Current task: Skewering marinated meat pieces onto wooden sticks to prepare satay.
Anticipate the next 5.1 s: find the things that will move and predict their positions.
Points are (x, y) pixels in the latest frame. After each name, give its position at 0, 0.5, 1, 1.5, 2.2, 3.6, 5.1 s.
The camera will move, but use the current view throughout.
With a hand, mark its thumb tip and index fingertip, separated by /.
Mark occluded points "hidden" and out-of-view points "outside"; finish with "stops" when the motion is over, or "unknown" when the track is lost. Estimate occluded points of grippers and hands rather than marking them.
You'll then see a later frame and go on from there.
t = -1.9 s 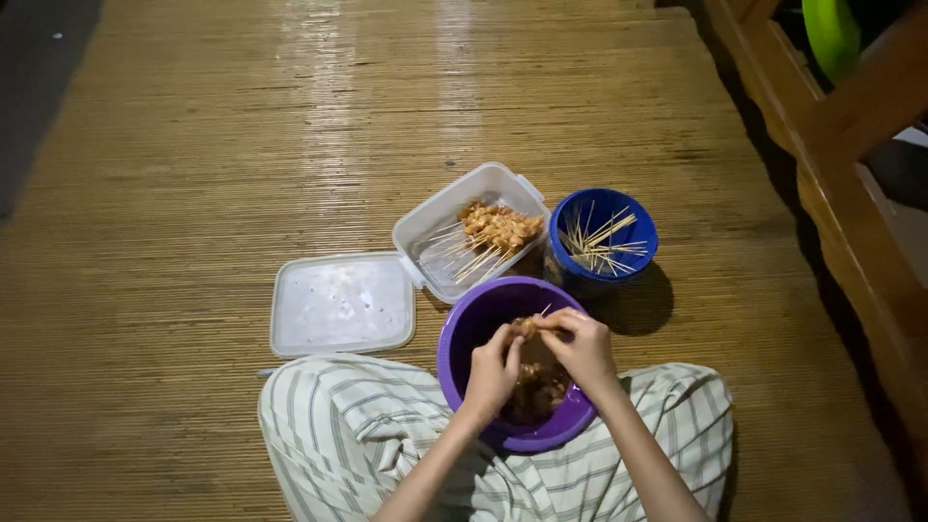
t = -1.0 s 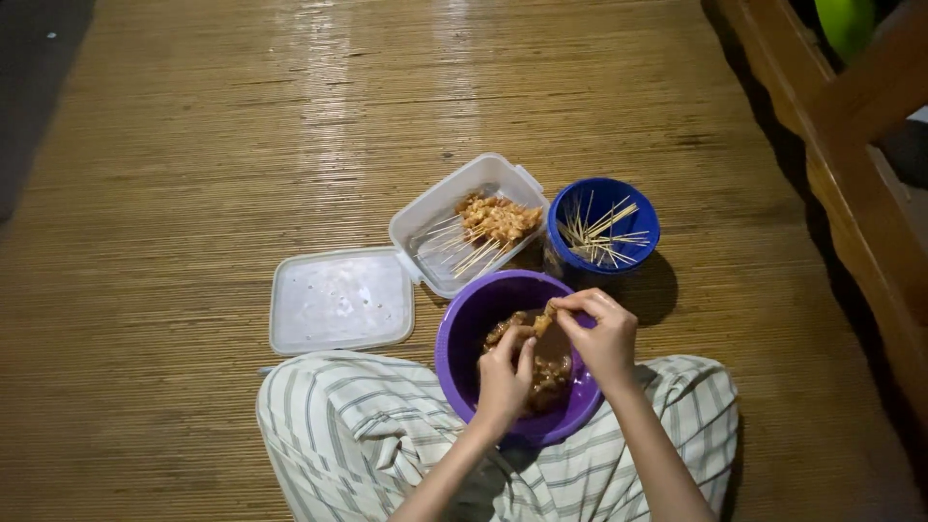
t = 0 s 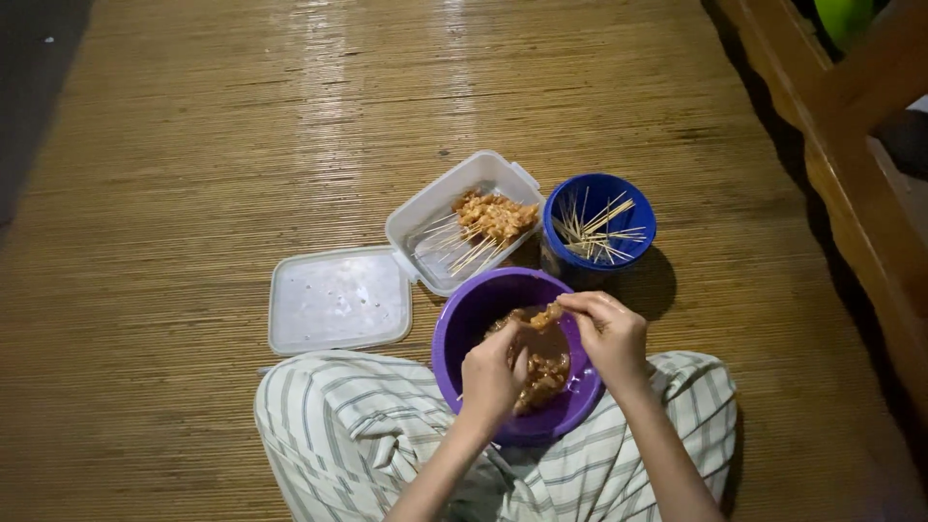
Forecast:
wooden satay skewer: (536, 322) (541, 323) (540, 320) (537, 317) (547, 324) (485, 314) (515, 333)
marinated meat piece: (554, 310) (557, 303) (564, 305) (554, 298) (561, 301) (497, 298) hidden
left hand: (527, 347)/(528, 333) (534, 334)/(533, 332) (518, 347)/(520, 330) (521, 347)/(521, 324) (537, 340)/(537, 332) (471, 332)/(471, 323) (500, 352)/(497, 343)
right hand: (577, 306)/(566, 296) (572, 305)/(561, 294) (580, 301)/(574, 290) (572, 297)/(566, 285) (589, 300)/(574, 290) (515, 323)/(502, 311) (543, 326)/(538, 322)

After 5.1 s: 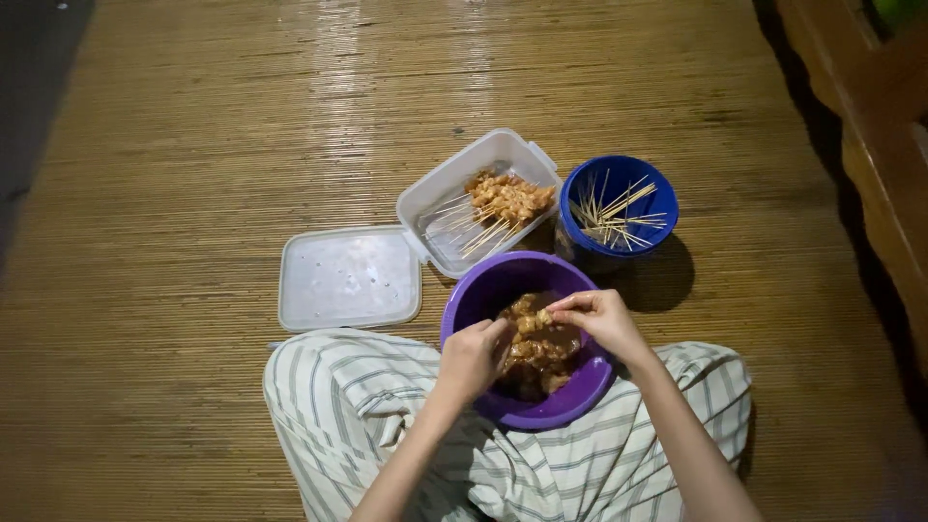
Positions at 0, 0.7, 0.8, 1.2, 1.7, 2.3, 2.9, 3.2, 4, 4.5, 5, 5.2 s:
wooden satay skewer: (526, 323) (533, 315) (535, 310) (550, 322) (552, 317) (481, 212) (472, 180) stops
wooden satay skewer: hidden hidden hidden hidden hidden hidden hidden hidden (481, 234) (486, 322) (504, 321) (514, 314)
marinated meat piece: (552, 315) (562, 297) (566, 289) (574, 298) (582, 285) hidden hidden hidden hidden hidden hidden hidden
left hand: (511, 342)/(508, 333) (517, 336)/(519, 319) (519, 333)/(521, 321) (543, 330)/(538, 332) (540, 330)/(535, 332) (468, 220)/(470, 216) (594, 170)/(588, 168) (589, 178)/(586, 173) (476, 207)/(478, 209) (472, 338)/(474, 336) (491, 333)/(490, 332) (495, 336)/(501, 319)
right hand: (556, 316)/(551, 311) (575, 298)/(568, 291) (573, 289)/(563, 280) (601, 272)/(583, 287) (647, 271)/(586, 272) (510, 375)/(516, 329) (506, 374)/(519, 325) (509, 376)/(520, 324) (530, 367)/(545, 339) (522, 320)/(526, 315) (541, 302)/(530, 290) (556, 293)/(544, 286)

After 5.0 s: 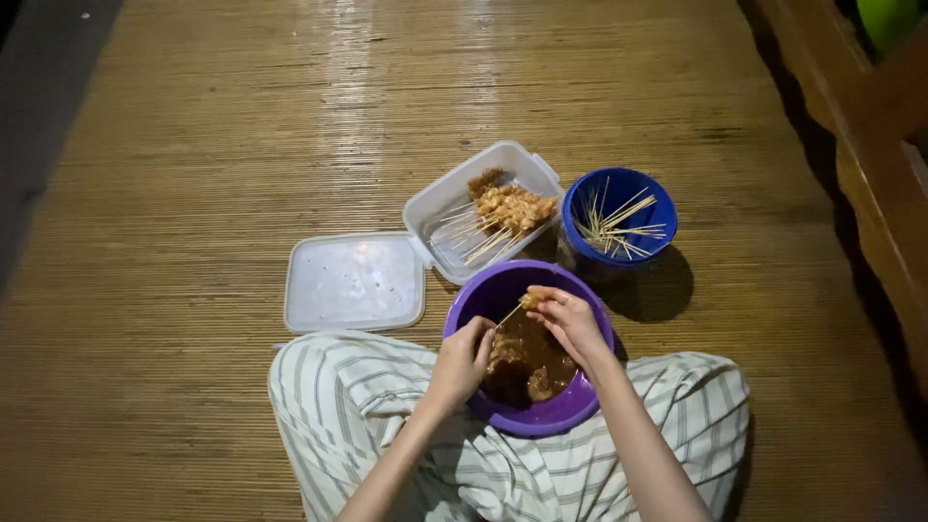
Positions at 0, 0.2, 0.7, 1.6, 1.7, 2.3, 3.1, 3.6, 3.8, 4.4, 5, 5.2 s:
wooden satay skewer: (506, 319) (515, 313) (523, 319) (526, 315) (526, 316) (529, 320) (520, 306) (500, 298) (502, 299) (516, 313) (521, 322) (517, 315)
marinated meat piece: (532, 299) (540, 295) (549, 309) (553, 308) (554, 307) (547, 312) (530, 302) (503, 295) (505, 297) (516, 311) (523, 319) (518, 314)
marinated meat piece: hidden hidden hidden hidden hidden hidden hidden hidden (521, 316) (548, 306) (543, 319) (546, 302)
left hand: (493, 331)/(492, 330) (497, 334)/(503, 317) (503, 341)/(515, 319) (501, 342)/(516, 318) (500, 343)/(515, 317) (509, 342)/(524, 316) (512, 318)/(518, 307) (487, 314)/(485, 305) (489, 321)/(491, 305) (501, 335)/(505, 316) (502, 336)/(509, 321) (503, 327)/(500, 320)
right hand: (542, 303)/(531, 292) (557, 294)/(546, 287) (559, 306)/(549, 299) (559, 307)/(551, 300) (561, 305)/(552, 298) (549, 307)/(543, 302) (541, 297)/(535, 294) (507, 329)/(504, 326) (524, 319)/(515, 314) (556, 300)/(547, 294) (540, 315)/(536, 312) (558, 296)/(546, 288)

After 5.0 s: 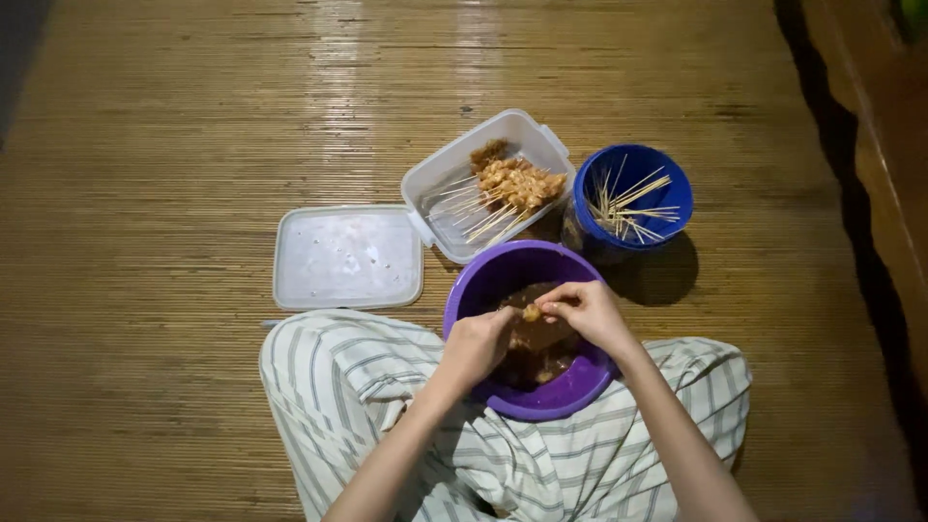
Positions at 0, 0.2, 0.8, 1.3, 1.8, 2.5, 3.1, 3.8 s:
wooden satay skewer: (526, 313) (523, 306) (525, 314) (499, 292) (500, 290) (520, 301) (525, 300) (545, 309)
marinated meat piece: (531, 312) (525, 306) (526, 314) (500, 290) (500, 290) (521, 301) (526, 300) hidden
marinated meat piece: (548, 310) (553, 293) (546, 311) (521, 276) (517, 275) (538, 292) (538, 290) hidden
marinated meat piece: hidden hidden hidden hidden (497, 315) (554, 279) (546, 281) hidden
left hand: (508, 328)/(516, 313) (509, 320)/(506, 312) (503, 326)/(509, 313) (489, 301)/(486, 299) (486, 313)/(483, 304) (501, 326)/(502, 307) (507, 323)/(514, 304) (535, 313)/(534, 321)
right hand: (545, 306)/(540, 302) (565, 288)/(553, 278) (558, 306)/(548, 299) (531, 267)/(523, 256) (505, 312)/(496, 307) (570, 275)/(564, 269) (563, 274)/(551, 271) (626, 259)/(583, 281)

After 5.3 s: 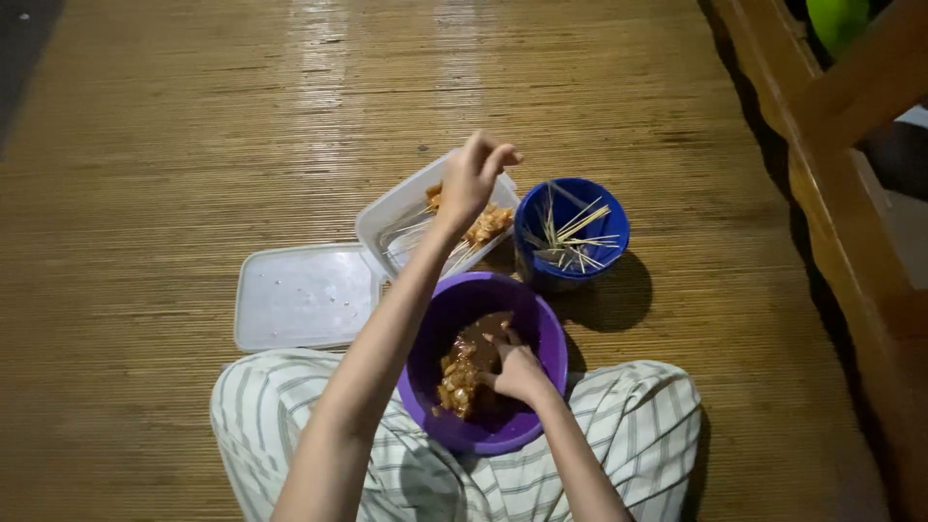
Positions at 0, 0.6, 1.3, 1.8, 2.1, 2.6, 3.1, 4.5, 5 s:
wooden satay skewer: hidden (452, 265) (419, 322) (407, 322) (451, 333) (475, 339) (471, 334) (451, 322) (472, 335)
marinated meat piece: hidden hidden hidden hidden (491, 332) (504, 330) (493, 325) (458, 318) (471, 335)
left hand: (510, 146)/(503, 153) (464, 267)/(457, 229) (409, 330)/(418, 341) (404, 314)/(417, 318) (445, 341)/(448, 331) (460, 358)/(463, 342) (453, 352)/(465, 329) (441, 340)/(442, 324) (451, 361)/(454, 339)
right hand: (475, 377)/(488, 331) (444, 375)/(433, 356) (467, 384)/(466, 358) (455, 367)/(452, 354) (496, 332)/(489, 319) (513, 327)/(507, 318) (507, 323)/(496, 311) (501, 326)/(498, 319) (518, 325)/(509, 312)

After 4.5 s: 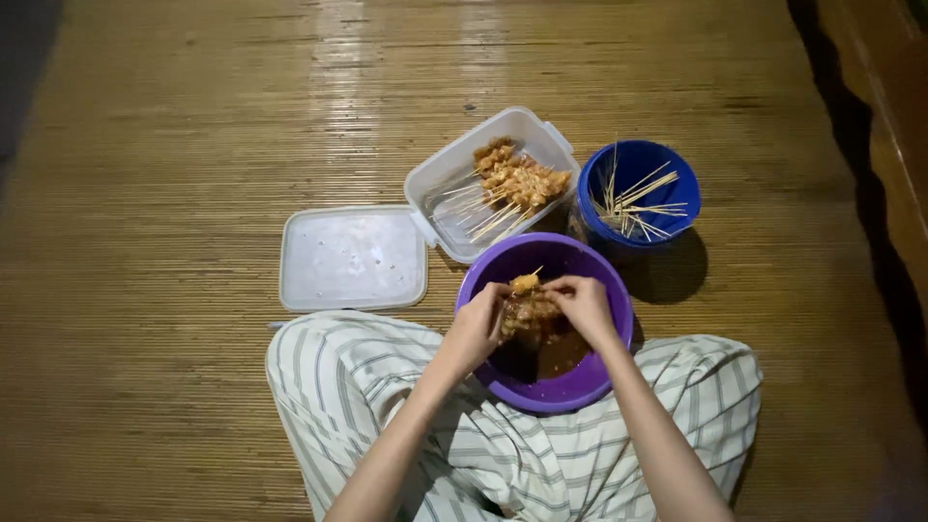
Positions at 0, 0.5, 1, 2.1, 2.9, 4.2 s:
wooden satay skewer: (518, 287) (534, 301) (538, 305) (527, 290) stops
marinated meat piece: (525, 283) (538, 300) (541, 305) (530, 291) (528, 286) (532, 284)
marinated meat piece: (548, 294) (564, 294) (564, 301) (550, 271) stops
left hand: (507, 304)/(508, 289) (516, 326)/(521, 304) (523, 326)/(531, 308) (518, 303)/(508, 304) (512, 311)/(514, 292) (517, 304)/(510, 301)
right hand: (554, 296)/(550, 288) (577, 293)/(567, 281) (573, 300)/(567, 292) (561, 273)/(553, 261) (561, 271)/(553, 262) (584, 303)/(577, 300)

